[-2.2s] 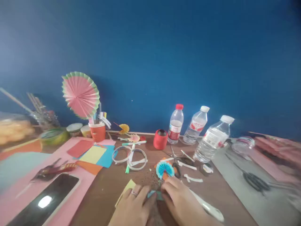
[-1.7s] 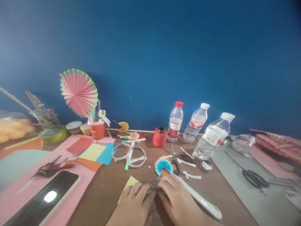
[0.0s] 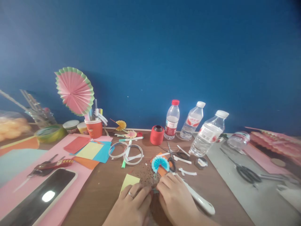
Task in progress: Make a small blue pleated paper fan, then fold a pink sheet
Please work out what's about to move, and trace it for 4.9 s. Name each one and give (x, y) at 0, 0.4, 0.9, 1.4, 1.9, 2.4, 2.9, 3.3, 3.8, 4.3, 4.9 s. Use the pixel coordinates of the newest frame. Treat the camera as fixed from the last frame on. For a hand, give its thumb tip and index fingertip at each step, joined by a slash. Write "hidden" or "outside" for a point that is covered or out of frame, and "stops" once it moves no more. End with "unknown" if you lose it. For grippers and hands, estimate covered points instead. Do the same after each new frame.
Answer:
left hand: (151, 212)/(152, 199) (150, 209)/(156, 198) (145, 214)/(154, 199) (143, 209)/(147, 201) (147, 211)/(151, 195) (148, 211)/(150, 204) (148, 211)/(151, 206) (148, 211)/(151, 206) (148, 212)/(151, 206) stops
right hand: (162, 188)/(161, 195) (161, 194)/(161, 198) (157, 195)/(158, 201) (156, 199)/(155, 196) (156, 198)/(155, 200) (155, 202)/(153, 198) stops

